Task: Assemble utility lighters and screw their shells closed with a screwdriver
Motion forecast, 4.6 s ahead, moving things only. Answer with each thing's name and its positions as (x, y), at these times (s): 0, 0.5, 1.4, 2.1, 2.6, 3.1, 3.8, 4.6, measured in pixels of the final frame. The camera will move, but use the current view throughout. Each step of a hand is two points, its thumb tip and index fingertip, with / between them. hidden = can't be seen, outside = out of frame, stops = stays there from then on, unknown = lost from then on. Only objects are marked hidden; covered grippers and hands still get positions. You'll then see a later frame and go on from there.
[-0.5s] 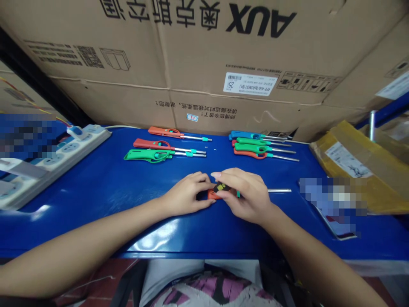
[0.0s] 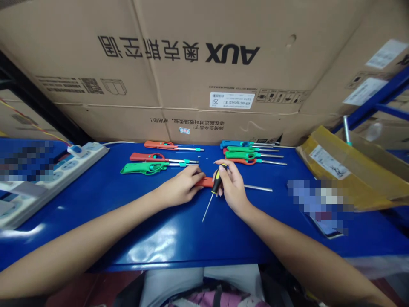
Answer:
orange utility lighter: (210, 182) (233, 146) (238, 145) stops
black and yellow screwdriver: (214, 189) (223, 189) (222, 177) (228, 169) (221, 176) (217, 179) (212, 179) (212, 179)
green lighter shell half: (142, 167) (142, 167) (142, 167) (129, 169) (170, 188) (176, 189) (193, 195) (203, 183)
green lighter shell half: (146, 171) (146, 171) (146, 171) (130, 173) (173, 193) (176, 193) (191, 200) (193, 203)
metal lighter nozzle with wires: (183, 165) hidden hidden (183, 164) (206, 198) (213, 198) (223, 198) (223, 198)
left hand: (202, 185)/(207, 181) (222, 150)/(224, 145) (201, 160)/(203, 156) (175, 168)/(177, 166) (191, 201)/(198, 186) (174, 197)/(185, 188) (185, 203)/(188, 193) (185, 200)/(190, 181)
right hand: (219, 165)/(216, 164) (222, 164)/(218, 166) (223, 164)/(227, 163) (224, 173)/(230, 165) (225, 180)/(222, 175) (222, 182)/(218, 179) (213, 202)/(208, 196) (220, 181)/(231, 188)

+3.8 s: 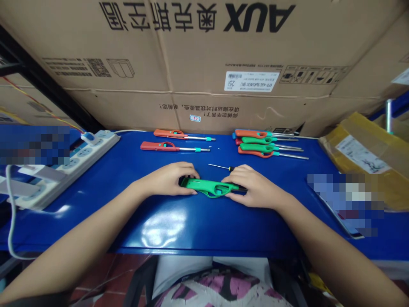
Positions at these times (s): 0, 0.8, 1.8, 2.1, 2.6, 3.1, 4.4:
green lighter shell half: (208, 186) (216, 173) (213, 172) (213, 172) (213, 172) (215, 172) (210, 205)
green lighter shell half: (210, 192) (212, 195) (209, 192) (209, 194) (211, 196) (215, 191) (214, 174)
metal lighter nozzle with wires: (238, 189) (238, 189) (270, 190) (270, 192) (241, 194) (232, 189) hidden
teal lighter trigger: hidden (218, 196) hidden hidden (216, 199) (218, 196) (220, 174)
clear lighter fuel tank: hidden (200, 187) (204, 196) (204, 199) (196, 190) (204, 195) (209, 182)
left hand: (197, 193)/(200, 183) (197, 190)/(202, 171) (200, 200)/(203, 198) (199, 206)/(201, 202) (192, 197)/(193, 194) (200, 199)/(206, 190) (207, 186)/(210, 179)
right hand: (226, 194)/(221, 187) (233, 172)/(245, 179) (219, 199)/(222, 203) (219, 203)/(224, 207) (224, 196)/(226, 199) (230, 182)/(230, 181) (226, 197)/(225, 193)

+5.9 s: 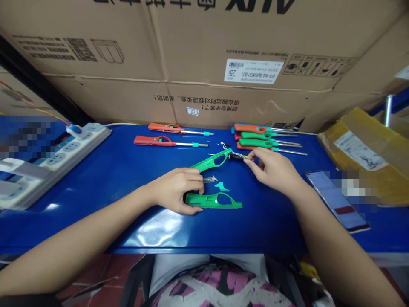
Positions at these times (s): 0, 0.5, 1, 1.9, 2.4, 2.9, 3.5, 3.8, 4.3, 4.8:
green lighter shell half: (213, 201) (214, 200) (213, 199) (213, 199) (213, 199) (215, 200) (214, 193) (214, 190) stops
green lighter shell half: (212, 162) (211, 166) (209, 172) (213, 167) stops
metal lighter nozzle with wires: (246, 160) (252, 164) (244, 167) (249, 176) (245, 178) (240, 180) (250, 176) (246, 181) (242, 191) (240, 191)
left hand: (202, 211)/(201, 198) (202, 212)/(201, 196) (193, 181)/(196, 180) (201, 172)/(203, 170) (201, 186)/(206, 183) (205, 202)/(210, 191) (206, 203)/(211, 192) (206, 201)/(210, 190) (206, 200)/(210, 190) (206, 199)/(208, 187)
right hand: (247, 162)/(250, 164) (250, 161)/(251, 163) (247, 172)/(246, 171) (255, 180)/(253, 180) (229, 190)/(229, 191) (241, 180)/(243, 180) (259, 183)/(259, 183) (252, 187)/(251, 186) (250, 193)/(247, 191) (246, 192)/(247, 196)

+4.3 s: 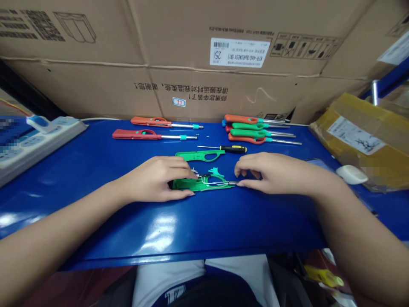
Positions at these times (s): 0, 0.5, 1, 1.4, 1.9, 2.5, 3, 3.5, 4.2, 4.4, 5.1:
green lighter shell half: (203, 184) (201, 184) (202, 184) (202, 185) (203, 185) (204, 185) (204, 187) (200, 194) (202, 190) (200, 186) (200, 187)
metal lighter nozzle with wires: (235, 183) (233, 183) (236, 184) (236, 191) (221, 192) stops
teal lighter trigger: (216, 172) (216, 172) (216, 172) (216, 172) (216, 172) (215, 169) (214, 184) (214, 184) (213, 183) (211, 181) (210, 182)
left hand: (193, 194)/(198, 182) (192, 193)/(195, 179) (198, 196)/(204, 177) (197, 194)/(201, 180) (197, 192)/(202, 178) (197, 193)/(206, 181) (201, 184)/(205, 181) (201, 187)/(203, 185) stops
right hand: (244, 184)/(241, 182) (239, 183)/(241, 187) (236, 189)/(235, 186) (237, 194)/(240, 194) (225, 173)/(224, 174) (225, 173)/(227, 175) (227, 187)/(230, 190) (229, 187)/(231, 192) (227, 187)/(233, 193) (225, 187)/(231, 193) (222, 186)/(225, 190)

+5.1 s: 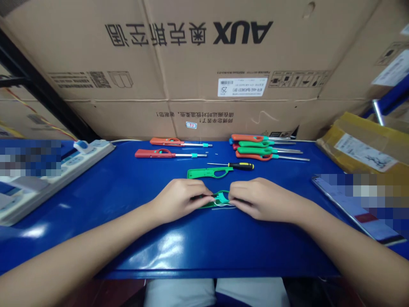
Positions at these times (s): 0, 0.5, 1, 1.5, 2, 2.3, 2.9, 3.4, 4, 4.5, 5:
metal lighter nozzle with wires: (231, 208) (231, 208) (231, 208) (238, 205) (238, 205) (238, 206) (239, 207) (239, 207) (238, 206) (242, 208) (247, 202)
left hand: (213, 202)/(213, 199) (213, 200)/(213, 198) (213, 205)/(217, 197) (211, 208)/(220, 195) (212, 208)/(223, 196) (213, 209)/(224, 197) (213, 209)/(223, 199) (212, 209)/(223, 196) (212, 209)/(226, 201) (211, 208)/(228, 196) (208, 206)/(225, 200)
right hand: (232, 202)/(235, 206) (232, 203)/(235, 207) (233, 202)/(236, 207) (235, 197)/(240, 202) (236, 198)/(241, 203) (237, 199)/(244, 205) (237, 200)/(244, 206) (237, 201)/(243, 206) (239, 204)/(245, 211) (239, 200)/(241, 205) (256, 205)/(256, 208)

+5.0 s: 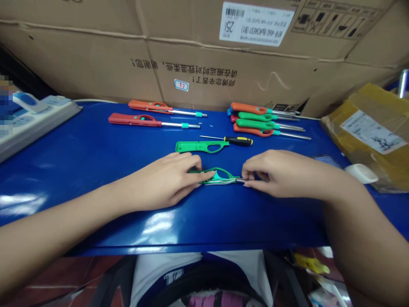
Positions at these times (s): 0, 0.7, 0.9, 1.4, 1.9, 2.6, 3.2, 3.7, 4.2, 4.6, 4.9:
metal lighter nozzle with wires: (242, 180) (236, 181) (236, 183) (235, 184) (237, 184) (235, 183) (234, 182) (235, 181) (234, 182) (234, 181) (233, 184)
left hand: (198, 183)/(217, 177) (198, 184)/(217, 178) (196, 185)/(216, 180) (197, 185)/(215, 179) (197, 188)/(215, 181) (199, 188)/(216, 181) (199, 189)/(215, 181) (200, 189)/(218, 180) (200, 190)/(214, 187) stops
right hand: (251, 183)/(250, 186) (250, 182)/(250, 190) (249, 183)/(254, 193) (241, 183)/(245, 191) (247, 182)/(251, 191) (224, 187)/(228, 187) (227, 183)/(228, 189) (227, 184)/(229, 189) (228, 182)/(231, 190) (228, 183)/(228, 188) (228, 189)/(220, 185)

